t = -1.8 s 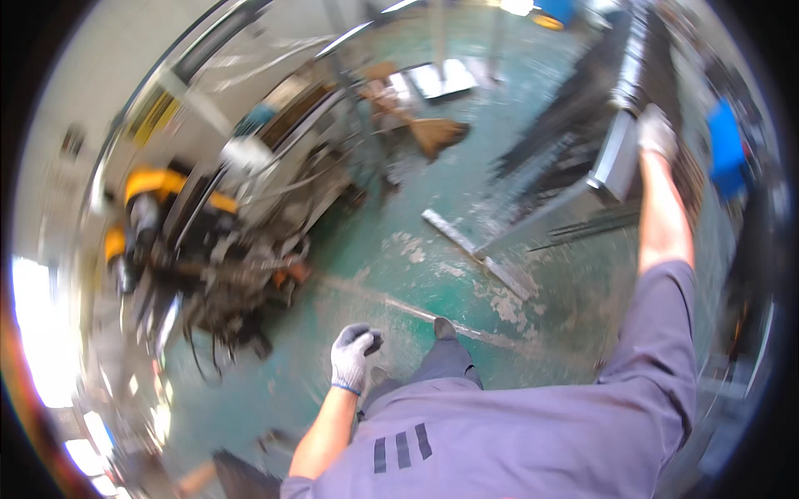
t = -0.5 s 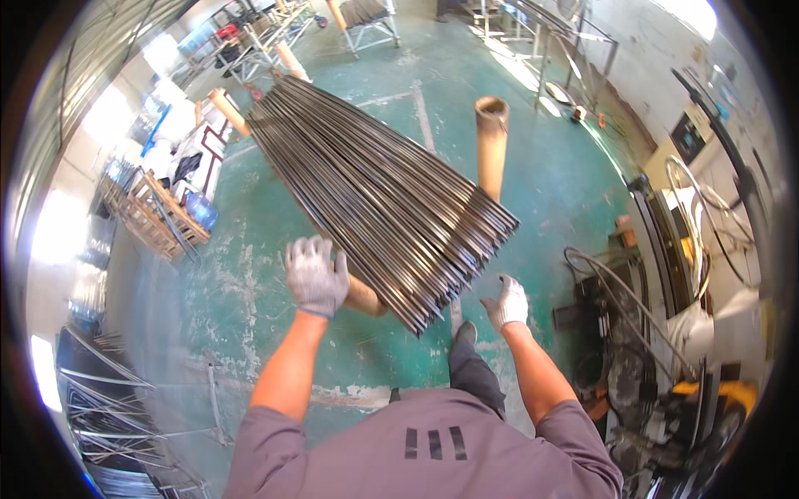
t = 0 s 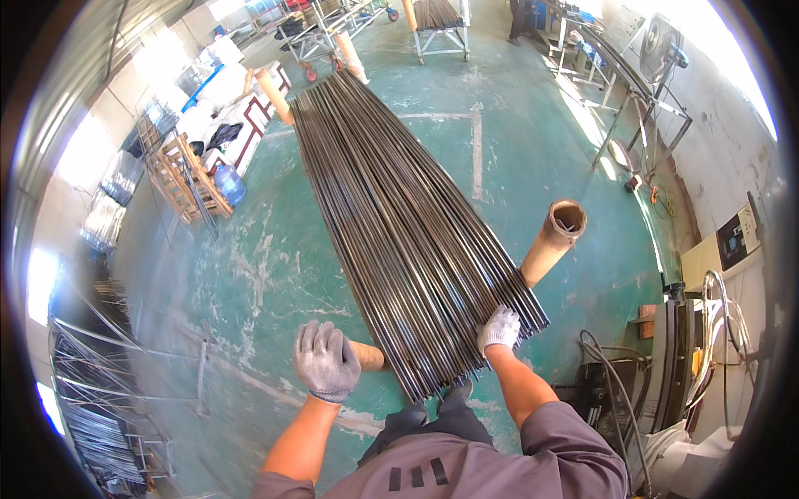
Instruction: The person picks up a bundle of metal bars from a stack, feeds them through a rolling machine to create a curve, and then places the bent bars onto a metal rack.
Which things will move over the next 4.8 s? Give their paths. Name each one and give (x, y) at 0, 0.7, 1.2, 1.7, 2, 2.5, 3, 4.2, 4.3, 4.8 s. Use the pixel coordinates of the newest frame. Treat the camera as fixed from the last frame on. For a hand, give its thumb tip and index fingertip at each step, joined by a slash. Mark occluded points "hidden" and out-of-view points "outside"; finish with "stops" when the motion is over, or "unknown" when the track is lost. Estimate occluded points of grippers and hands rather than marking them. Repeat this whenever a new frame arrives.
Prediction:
bundle of metal bars: hidden (407, 231) (418, 249) (440, 353) (462, 405) (578, 486) outside outside outside hidden
left hand: (342, 340)/(340, 335) (344, 338)/(341, 333) (382, 376)/(380, 373) (441, 321)/(449, 330) (478, 384)/(478, 393) (624, 476)/(627, 474) (689, 408)/(689, 409) (691, 440)/(688, 450) (686, 446)/(682, 454) (686, 461)/(683, 465)
right hand: (480, 327)/(503, 312) (458, 331)/(460, 333) (465, 355)/(473, 368) outside outside outside unknown

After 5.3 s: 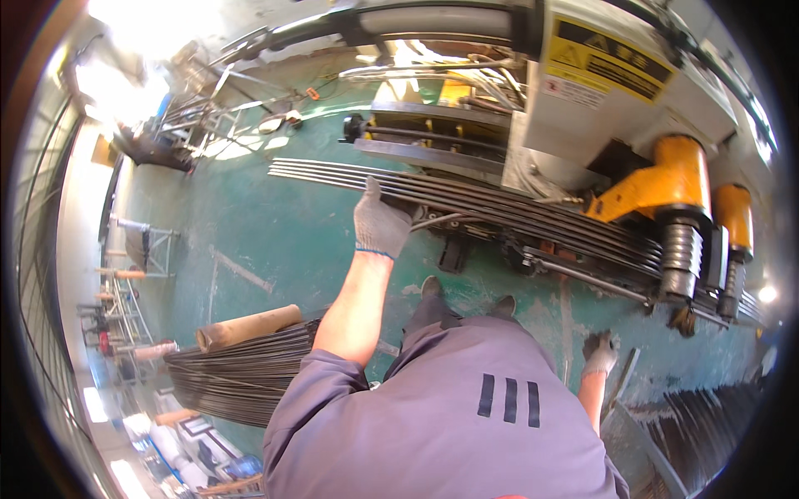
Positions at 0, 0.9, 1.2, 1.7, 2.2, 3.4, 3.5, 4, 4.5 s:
bundle of metal bars: (612, 241) (507, 212) (572, 226) (631, 266) (631, 266) (631, 266) (680, 263) (694, 278) (683, 282)
left hand: (370, 180)/(396, 173) (277, 171)/(288, 162) (267, 169)/(286, 162) (436, 225)/(435, 216) (484, 235)/(485, 217) (378, 165)/(416, 155) (361, 149)/(401, 135) unknown
right hand: (609, 330)/(601, 333) (549, 334)/(544, 336) (544, 310)/(540, 314) (581, 323)/(577, 329) (585, 322)/(580, 327) (684, 294)/(683, 282) (689, 294)/(689, 282) (703, 272)/(703, 260) (707, 248)/(711, 242)

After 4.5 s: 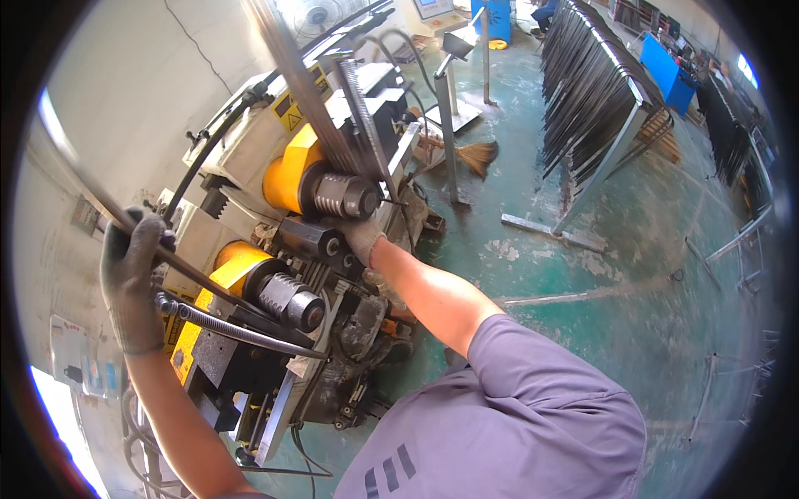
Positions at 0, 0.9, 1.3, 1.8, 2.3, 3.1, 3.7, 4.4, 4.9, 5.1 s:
bundle of metal bars: (331, 277) (329, 277) (326, 277) (324, 278) (325, 279) (326, 285) (503, 264) (667, 118) (634, 63) (625, 50)
stack of bent metal bars: (597, 94) (597, 94) (597, 94) (597, 94) (597, 94) (597, 94) (597, 94) (597, 94) (597, 94) (600, 43)
left hand: (146, 220)/(149, 216) (152, 222)/(149, 214) (146, 216)/(149, 208) (122, 221)/(122, 210) (132, 248)/(127, 232) (126, 255)/(126, 249) (407, 410)/(379, 393) (599, 202)/(602, 205) (634, 82)/(621, 83) (615, 67)/(600, 59)
right hand: (326, 219)/(330, 203) (330, 219)/(331, 208) (331, 218)/(329, 210) (334, 228)/(335, 223) (340, 236)/(334, 231) (349, 244)/(333, 243) (496, 229)/(494, 227) (649, 97)/(650, 86) (624, 59)/(620, 49) (614, 47)/(611, 39)

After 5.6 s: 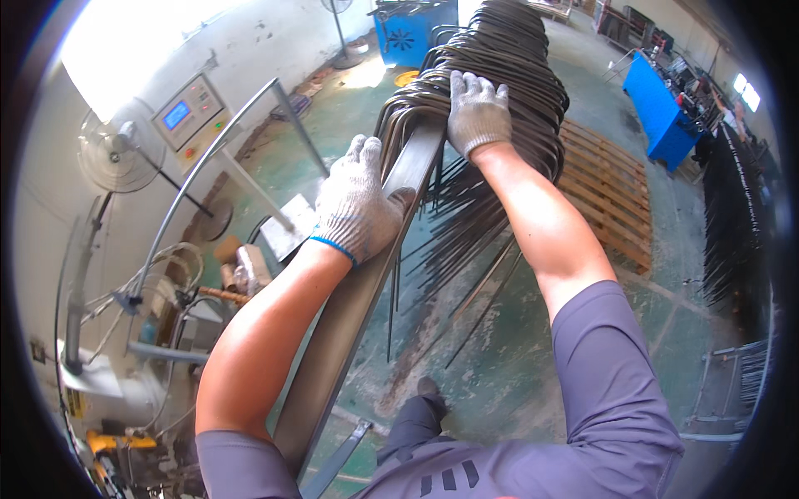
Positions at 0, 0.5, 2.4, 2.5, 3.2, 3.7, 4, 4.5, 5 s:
bundle of metal bars: (468, 110) (491, 64) hidden hidden hidden hidden hidden hidden hidden
stack of bent metal bars: (493, 69) (502, 47) (480, 121) (453, 134) stops
left hand: (406, 193)/(375, 145) (457, 150)/(433, 117) outside outside outside outside unknown
right hand: (464, 96)/(463, 72) (485, 56)/(482, 42) (384, 248)/(386, 206) (416, 345)/(414, 330) outside outside outside outside unknown

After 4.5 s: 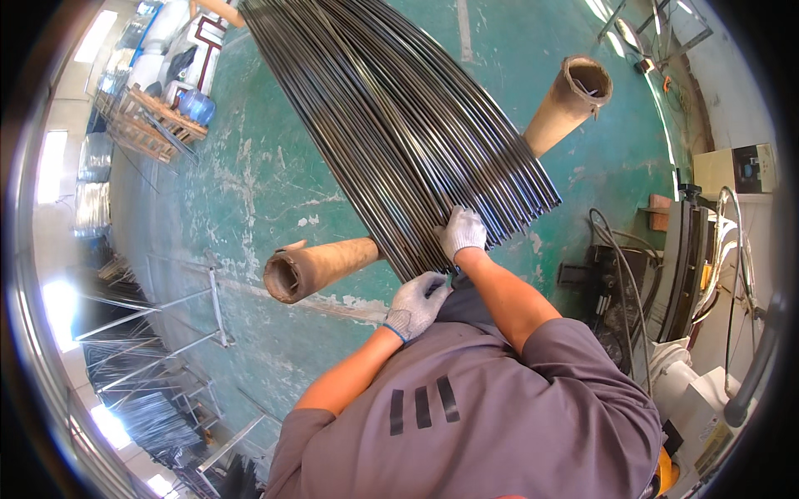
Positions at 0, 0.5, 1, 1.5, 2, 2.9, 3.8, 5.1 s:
bundle of metal bars: hidden (411, 128) (439, 175) (436, 228) (549, 312) (609, 428) (598, 432) (601, 432)
left hand: (442, 288)/(441, 279) (433, 269)/(434, 262) (427, 192)/(438, 198) (462, 247)/(464, 251) (609, 371)/(618, 363) (707, 334)/(705, 338) (709, 350)/(704, 358) (706, 341)/(704, 347)
right hand: (440, 226)/(461, 214) (464, 210)/(467, 213) (506, 346)/(522, 347) (513, 441)/(514, 442) (552, 457)/(561, 450) (611, 489)/(613, 485) (607, 470)/(613, 466) (610, 472)/(609, 466)

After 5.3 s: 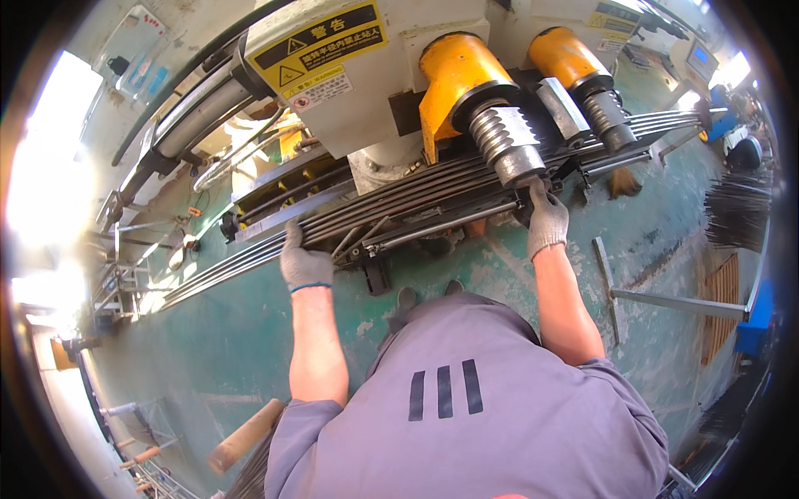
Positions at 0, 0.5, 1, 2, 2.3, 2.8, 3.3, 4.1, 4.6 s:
bundle of metal bars: (493, 172) (487, 166) (409, 199) (233, 278) (268, 260) (394, 195) (490, 172) (490, 172) (553, 152)
left hand: (288, 224)/(298, 213) (277, 230)/(290, 218) (253, 254)/(267, 233) (172, 296)/(184, 282) (178, 291)/(189, 280) (173, 307)/(185, 293) (358, 286)/(357, 275) (311, 252)/(322, 248) (242, 256)/(257, 232)
right hand: (536, 177)/(526, 185) (546, 232)/(539, 239) (530, 250)/(528, 258) (509, 305)/(507, 312) (508, 316)/(507, 323) (494, 299)/(497, 303) (522, 265)/(526, 268) (531, 260)/(530, 263) (563, 171)/(566, 165)

